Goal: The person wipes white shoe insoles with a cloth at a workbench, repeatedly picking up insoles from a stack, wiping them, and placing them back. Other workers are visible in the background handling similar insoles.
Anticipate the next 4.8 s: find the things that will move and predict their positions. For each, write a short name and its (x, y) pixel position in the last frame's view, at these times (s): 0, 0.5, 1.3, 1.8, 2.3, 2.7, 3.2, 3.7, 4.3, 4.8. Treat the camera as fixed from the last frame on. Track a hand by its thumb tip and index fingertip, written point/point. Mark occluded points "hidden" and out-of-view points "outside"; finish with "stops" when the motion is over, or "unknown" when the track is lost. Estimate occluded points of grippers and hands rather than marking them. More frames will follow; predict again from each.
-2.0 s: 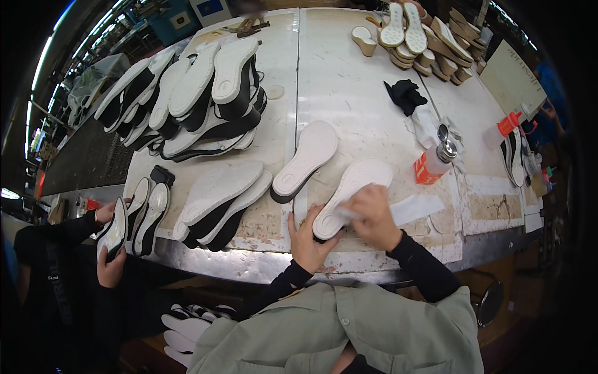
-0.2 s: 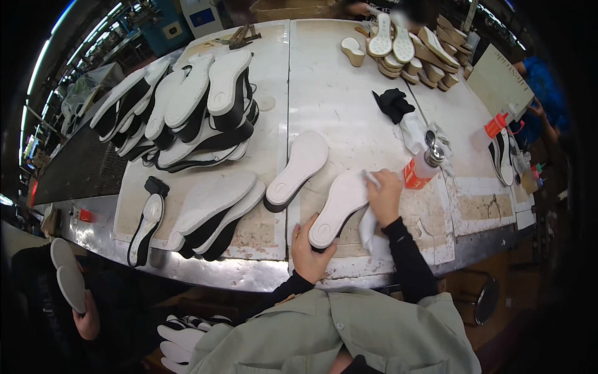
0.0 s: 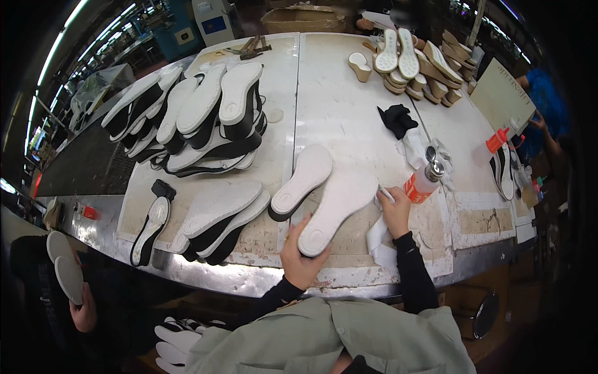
white wiping cloth: (379, 232) (376, 238) (426, 217) (420, 226) (391, 239) (393, 243) (397, 238) (398, 242) (402, 245) (395, 247)
white and black wedge sole: (338, 208) (305, 153) (296, 142) stops
white and black wedge sole: (239, 93) (239, 93) (251, 82) (352, 217) (359, 212) (364, 216) (356, 211) stops
left hand: (328, 245)/(308, 216) (302, 178)/(280, 164) (259, 118)/(222, 104) (337, 245)/(318, 212) (340, 249)/(327, 220) (341, 251)/(334, 222) (341, 245)/(333, 217) (342, 248)/(332, 218) (342, 245)/(333, 214) (337, 244)/(331, 215)
right hand: (379, 192)/(382, 193) (379, 201)/(380, 200) (436, 167)/(439, 164) (436, 170)/(438, 168) (332, 240)/(323, 232) (340, 257)/(327, 251) (346, 231)/(337, 224) (339, 227)/(338, 217) (353, 234)/(351, 225) (334, 258)/(329, 250)

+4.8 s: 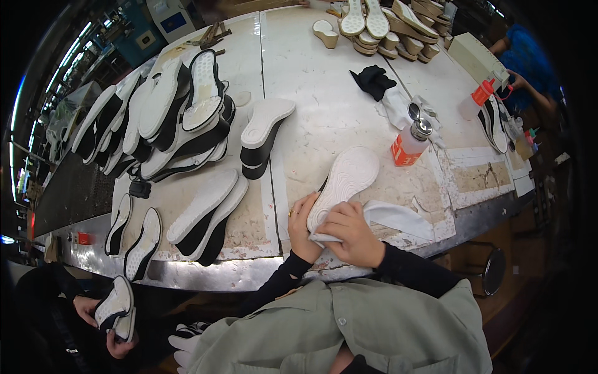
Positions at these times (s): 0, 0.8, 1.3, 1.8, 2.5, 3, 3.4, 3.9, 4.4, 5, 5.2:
white wiping cloth: (391, 217) (396, 214) (393, 220) (384, 220) (388, 221) (360, 231) (377, 222) (414, 182) (409, 184) (377, 204) (386, 199)
white and black wedge sole: (342, 187) (324, 202) (330, 197) (332, 188) (339, 196) (306, 148) stops
white and black wedge sole: (203, 91) (203, 91) (203, 91) (203, 91) (203, 91) (203, 91) (203, 91) (206, 51) (347, 196) (348, 197) (345, 203)
left hand: (328, 222)/(316, 193) (326, 232)/(308, 204) (328, 233)/(309, 204) (332, 231)/(312, 202) (335, 233)/(318, 203) (304, 170)/(274, 156) (258, 88)/(231, 66) (216, 59)/(187, 42) (334, 226)/(311, 198) (332, 240)/(324, 209) (332, 240)/(324, 208)
right hand: (327, 238)/(319, 230) (331, 175)/(332, 170) (343, 202)/(343, 193) (317, 221)/(317, 214) (334, 225)/(334, 219) (360, 208)/(365, 205) (381, 194)/(385, 193) (420, 123)/(424, 122) (419, 122)/(422, 122) (319, 238)/(309, 226) (338, 232)/(328, 221)

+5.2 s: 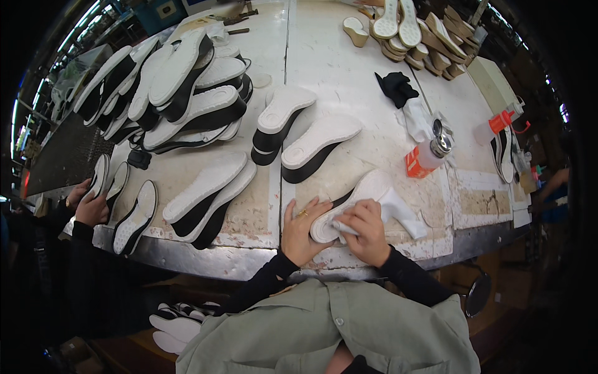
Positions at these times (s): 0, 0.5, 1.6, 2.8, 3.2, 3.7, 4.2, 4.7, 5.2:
white wiping cloth: (394, 208) (388, 218) (392, 218) (383, 213) (434, 198) (439, 198) (423, 188) (425, 190) (440, 220)
white and black wedge sole: (350, 204) (351, 203) (339, 208) (317, 127) (314, 124) stops
white and black wedge sole: (178, 67) (178, 67) (178, 67) (178, 67) (185, 62) (205, 57) (293, 214) (301, 203) (361, 210)
white and black wedge sole: hidden hidden hidden (202, 65) (202, 62) (229, 61) (302, 224) (280, 213) (280, 213)
left hand: (332, 239)/(330, 206) (329, 240)/(323, 208) (322, 247)/(315, 213) (293, 137)/(276, 112) (193, 101)/(169, 70) (198, 107)/(186, 76) (244, 248)/(268, 222) (349, 227)/(372, 198) (339, 276)/(352, 238)
right hand: (341, 232)/(333, 220) (328, 244)/(319, 233) (346, 230)/(349, 225) (385, 182)/(388, 181) (457, 171)/(457, 169) (463, 169)/(463, 169) (434, 144)/(437, 141) (438, 143)/(442, 140) (455, 209)/(457, 206)

